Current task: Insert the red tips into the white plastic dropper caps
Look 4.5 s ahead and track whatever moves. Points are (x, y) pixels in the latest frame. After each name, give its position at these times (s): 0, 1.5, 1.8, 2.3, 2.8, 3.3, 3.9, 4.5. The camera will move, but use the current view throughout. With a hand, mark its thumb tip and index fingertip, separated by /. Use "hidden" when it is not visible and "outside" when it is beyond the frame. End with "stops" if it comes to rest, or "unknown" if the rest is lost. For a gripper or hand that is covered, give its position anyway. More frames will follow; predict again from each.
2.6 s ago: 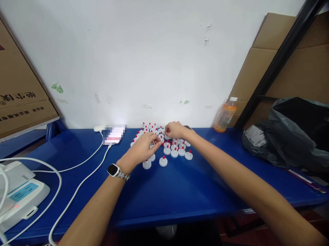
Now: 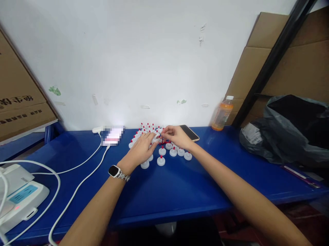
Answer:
white plastic dropper cap: (157, 139) (166, 128) (161, 131) (162, 134) hidden hidden hidden hidden
small red tip: (161, 135) (166, 125) (161, 127) hidden hidden hidden hidden hidden
left hand: (158, 142)/(157, 140) (160, 140)/(159, 128) (158, 140)/(158, 135) (160, 142)/(159, 139) (159, 140)/(162, 138) (161, 140)/(159, 130) (155, 141)/(156, 136) (158, 142)/(159, 139)
right hand: (161, 135)/(161, 135) (166, 125)/(166, 128) (163, 128)/(161, 129) (162, 132)/(162, 134) (166, 128)/(166, 126) (161, 129)/(160, 130) (159, 144)/(162, 144) (161, 136)/(160, 136)

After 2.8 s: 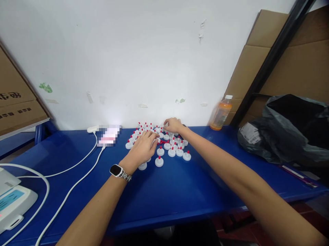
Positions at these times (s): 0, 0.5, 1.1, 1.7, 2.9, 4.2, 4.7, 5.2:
white plastic dropper cap: hidden (155, 134) (153, 138) (156, 138) (159, 136) (166, 127) hidden hidden
left hand: (158, 140)/(160, 138) (159, 140)/(157, 129) (153, 141)/(154, 136) (156, 142)/(157, 139) (163, 141)/(162, 127) (158, 142)/(159, 139) (155, 139)/(155, 134) (156, 142)/(156, 137)
right hand: (164, 127)/(165, 126) (159, 128)/(158, 130) (157, 144)/(161, 144) (160, 135)/(158, 135) (159, 129)/(165, 138) (165, 122)/(164, 122) (164, 119)/(164, 120) (163, 141)/(161, 141)

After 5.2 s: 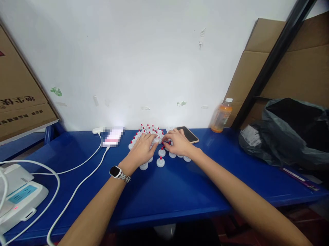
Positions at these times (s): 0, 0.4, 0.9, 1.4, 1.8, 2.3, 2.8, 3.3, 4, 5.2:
white plastic dropper cap: (157, 139) (157, 140) (159, 139) (160, 139) (161, 141) (162, 142) (169, 128) (163, 131) hidden hidden
left hand: (158, 143)/(157, 138) (158, 144)/(158, 139) (161, 144)/(160, 141) (162, 143)/(162, 140) (163, 144)/(163, 144) (164, 146)/(163, 145) (160, 142)/(160, 134) (160, 144)/(160, 141) (165, 136)/(164, 132) (159, 142)/(157, 142)
right hand: (164, 143)/(163, 142) (164, 143)/(164, 145) (161, 131)/(162, 133) (161, 131)/(163, 136) (162, 135)/(167, 144) (162, 135)/(167, 145) (168, 120)/(167, 122) (164, 126)/(163, 127) (171, 128)/(171, 129) (164, 134)/(164, 134)

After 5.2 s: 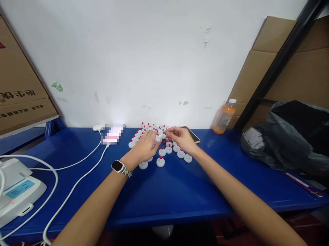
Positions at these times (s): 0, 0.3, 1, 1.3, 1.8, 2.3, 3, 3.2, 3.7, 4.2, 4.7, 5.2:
white plastic dropper cap: (159, 138) (160, 138) (161, 140) (162, 140) (169, 131) (157, 145) (158, 146) (158, 146) (158, 146) (158, 146) (158, 146) hidden
small red tip: (164, 133) (165, 136) (164, 135) (166, 132) (171, 127) (157, 141) hidden hidden hidden hidden hidden hidden
left hand: (160, 141)/(158, 141) (162, 143)/(160, 143) (164, 146)/(160, 145) (163, 146)/(160, 147) (157, 137)/(156, 129) (156, 139)/(156, 139) (167, 135)/(168, 135) (167, 136)/(166, 130) (160, 136)/(159, 137) (159, 141)/(159, 140) stops
right hand: (166, 133)/(165, 133) (165, 136)/(166, 136) (165, 137)/(168, 144) (162, 139)/(166, 146) (170, 128)/(170, 129) (159, 142)/(156, 141) (176, 134)/(174, 135) (173, 129)/(173, 130) (169, 142)/(171, 145) (163, 141)/(164, 140) (162, 141)/(164, 141) (163, 136)/(165, 138)

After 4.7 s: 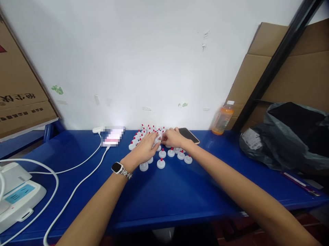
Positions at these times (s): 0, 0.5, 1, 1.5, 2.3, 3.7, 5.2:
white plastic dropper cap: (158, 139) (159, 139) (162, 142) (164, 143) (164, 140) (173, 132) hidden
small red tip: hidden (164, 135) (166, 137) (165, 136) (165, 134) (175, 129) hidden
left hand: (160, 143)/(159, 142) (161, 143)/(160, 142) (165, 147)/(166, 145) (167, 147)/(167, 145) (167, 146)/(167, 132) (171, 136)/(171, 130) (166, 143)/(165, 139)
right hand: (163, 142)/(164, 142) (163, 138)/(166, 139) (166, 136)/(168, 139) (166, 135)/(169, 138) (168, 132)/(170, 141) (175, 130)/(175, 131) (168, 133)/(168, 136)

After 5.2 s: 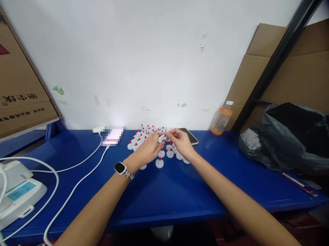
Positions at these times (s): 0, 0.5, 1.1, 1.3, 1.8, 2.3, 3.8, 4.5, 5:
white plastic dropper cap: (161, 139) (163, 141) (163, 140) (166, 135) (165, 130) hidden hidden hidden hidden
small red tip: (165, 135) (166, 137) (164, 135) (168, 131) (164, 126) hidden hidden hidden hidden
left hand: (164, 143)/(163, 139) (166, 145)/(167, 139) (167, 146)/(169, 135) (168, 144)/(164, 125) (162, 144)/(164, 137) stops
right hand: (166, 132)/(167, 136) (167, 136)/(167, 141) (165, 136)/(167, 144) (169, 127)/(171, 136) (165, 126)/(164, 128) (168, 132)/(168, 133) (165, 133)/(165, 136) (166, 131)/(166, 132) (165, 133)/(165, 136)

